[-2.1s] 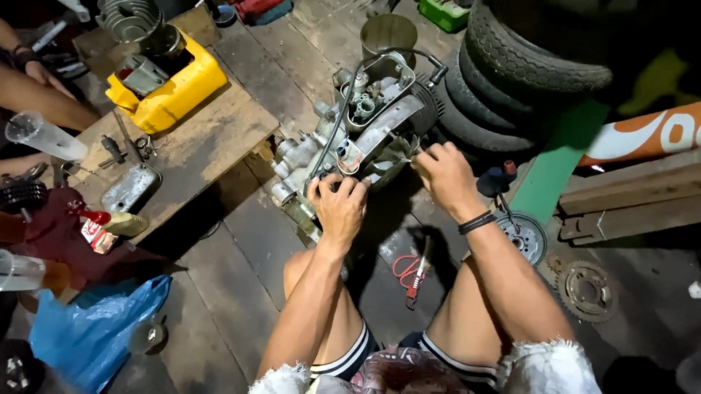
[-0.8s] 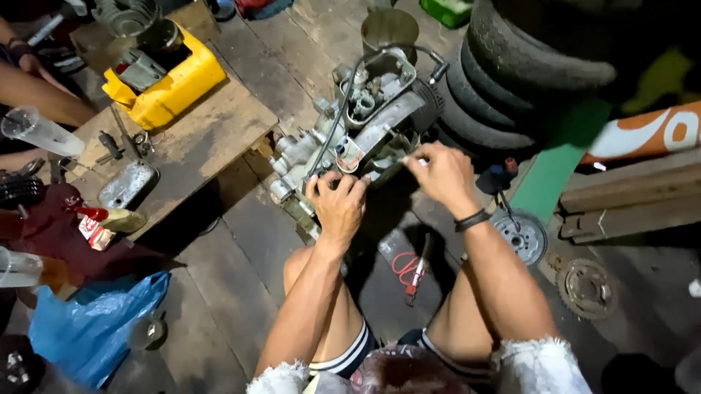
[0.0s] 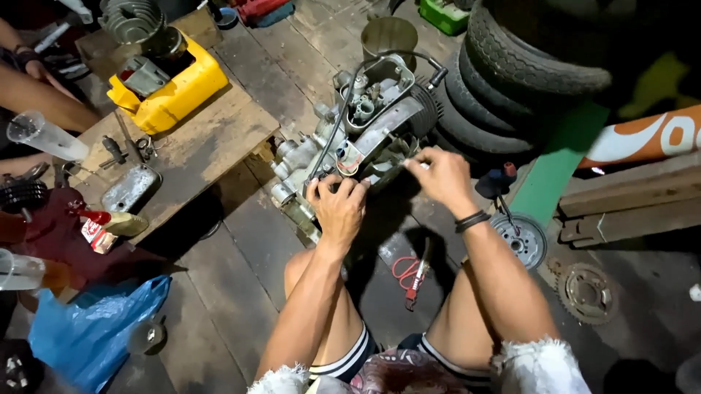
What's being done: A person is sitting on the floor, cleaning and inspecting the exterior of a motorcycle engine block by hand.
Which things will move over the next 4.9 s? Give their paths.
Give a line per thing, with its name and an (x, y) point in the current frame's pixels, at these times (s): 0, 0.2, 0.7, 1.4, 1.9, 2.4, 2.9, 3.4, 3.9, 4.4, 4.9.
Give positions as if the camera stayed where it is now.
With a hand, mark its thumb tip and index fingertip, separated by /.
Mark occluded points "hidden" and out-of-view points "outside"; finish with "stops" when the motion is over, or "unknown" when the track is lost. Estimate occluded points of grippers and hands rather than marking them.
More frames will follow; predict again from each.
small flat metal tool: (403, 163) (393, 165) (389, 166) (406, 162) (403, 162) (402, 161) (398, 167) (425, 171) (409, 168) (385, 177) (423, 168)
left hand: (368, 180)/(367, 186) (368, 180)/(367, 186) (369, 180)/(366, 188) (366, 179)/(366, 184) (368, 177)/(363, 186) (370, 180)/(366, 186) (366, 178)/(363, 185) (362, 195)/(365, 190) (353, 253)/(349, 254) (355, 257)/(363, 240) (365, 262)/(370, 240)
right hand: (409, 165)/(417, 164) (401, 168)/(410, 166) (396, 170)/(405, 170) (410, 165)/(419, 164) (410, 165)/(418, 164) (407, 164)/(415, 162) (403, 170)/(411, 168) (434, 176)/(443, 173) (419, 176)/(426, 170) (394, 183)/(401, 181) (429, 173)/(438, 171)

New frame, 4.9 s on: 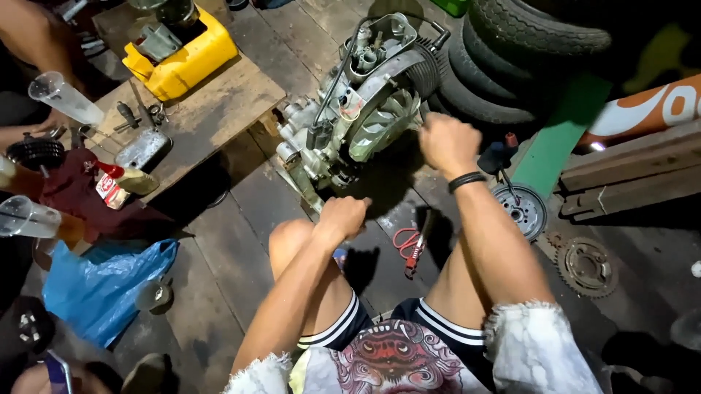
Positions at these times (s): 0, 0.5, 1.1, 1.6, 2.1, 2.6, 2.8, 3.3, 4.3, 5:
small flat metal tool: (417, 127) (428, 131) (442, 129) (451, 109) (451, 104) (442, 109) (447, 101) (406, 112) (417, 103) (424, 100)
finned engine flywheel: (383, 125) (383, 125) (379, 124) (380, 116) (381, 119) (375, 126) (373, 130) (379, 131) (377, 142) (379, 140)
left hand: (359, 223)/(364, 202) (373, 216)/(363, 209) (372, 174)/(362, 132) (359, 180)/(352, 145) (357, 189)/(352, 153) (350, 197)/(347, 163) (362, 212)/(355, 179) (360, 218)/(358, 203) (361, 211)/(360, 194) (364, 210)/(360, 194)
right hand: (423, 131)/(432, 130) (440, 138)/(446, 136) (453, 131)/(456, 131) (463, 114)/(464, 119) (462, 113)/(462, 114) (453, 114)/(454, 115) (451, 113)/(455, 111) (397, 121)/(408, 106) (408, 109)/(411, 120) (417, 104)/(416, 116)

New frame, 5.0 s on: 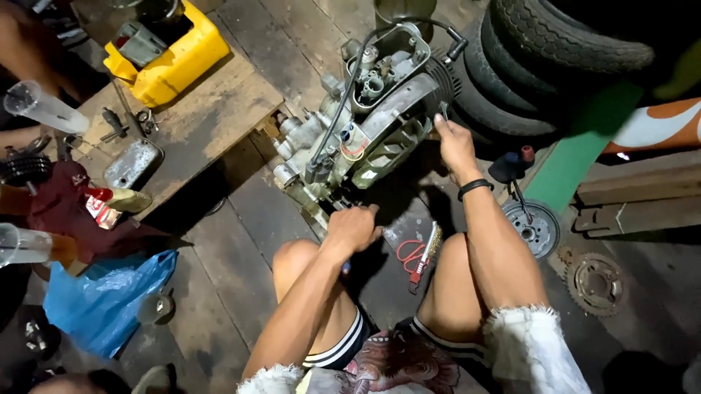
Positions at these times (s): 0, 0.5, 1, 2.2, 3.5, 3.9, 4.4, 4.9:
small flat metal tool: (444, 114) (442, 118) (424, 133) (438, 138) (404, 148) (416, 157) (409, 150) (439, 142)
left hand: (376, 231)/(372, 211) (378, 233)/(375, 212) (376, 242)/(375, 218) (376, 239)/(375, 216) (376, 236)/(381, 219) (378, 239)/(390, 222) (370, 247)/(380, 220) (357, 251)/(358, 225)
right hand: (436, 120)/(434, 129) (428, 124)/(436, 133) (417, 137)/(424, 138) (438, 142)/(441, 141) (415, 154)/(424, 157) (430, 161)/(440, 162) (418, 153)/(430, 155) (455, 151)/(462, 148)

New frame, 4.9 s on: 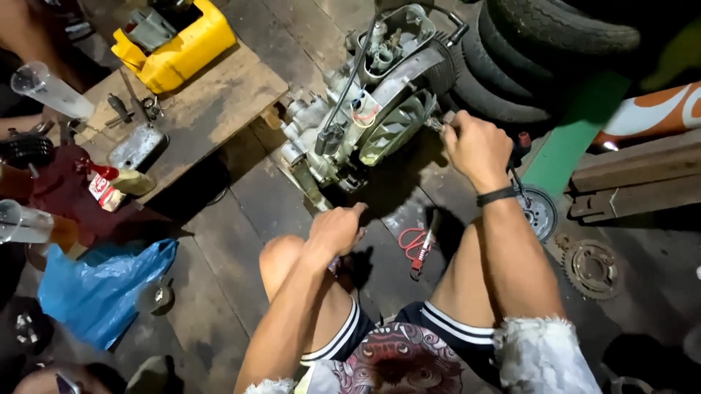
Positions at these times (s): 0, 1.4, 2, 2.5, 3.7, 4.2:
small flat metal tool: (436, 125) (422, 125) (403, 134) (399, 148) (383, 157) (383, 156)
left hand: (358, 232)/(359, 208) (376, 234)/(378, 211) (375, 233)/(376, 211) (381, 223)/(382, 203) (378, 222)/(377, 202) (376, 225)/(375, 204)
right hand: (451, 132)/(458, 130) (433, 135)/(441, 132) (411, 139)/(417, 142) (411, 153)/(409, 147) (392, 160)/(400, 161) (392, 159)/(401, 159)

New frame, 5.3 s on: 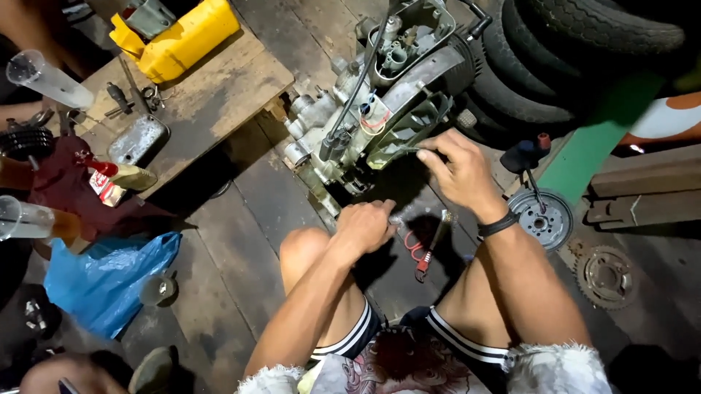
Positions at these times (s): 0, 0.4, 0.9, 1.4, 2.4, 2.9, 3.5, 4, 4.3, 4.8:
left hand: (390, 230)/(389, 206) (392, 232)/(389, 209) (394, 231)/(391, 208) (397, 213)/(390, 195) (390, 201)/(368, 174) stops
right hand: (421, 153)/(421, 148) (410, 157)/(414, 152) (413, 152)/(419, 153) (420, 148)/(425, 150) (416, 146)/(424, 149) (405, 154)/(413, 159) (415, 148)/(421, 151) (404, 158)/(411, 157) (401, 157)/(409, 157) (409, 152)/(416, 152)

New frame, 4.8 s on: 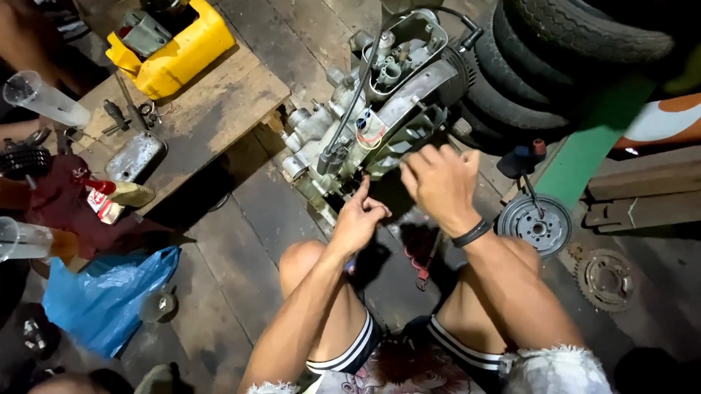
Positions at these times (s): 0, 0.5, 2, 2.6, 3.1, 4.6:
right hand: (404, 164)/(411, 163) (394, 165)/(403, 167) (404, 164)/(413, 163) (403, 165)/(412, 165) (403, 161)/(412, 163) (427, 155)/(434, 155)

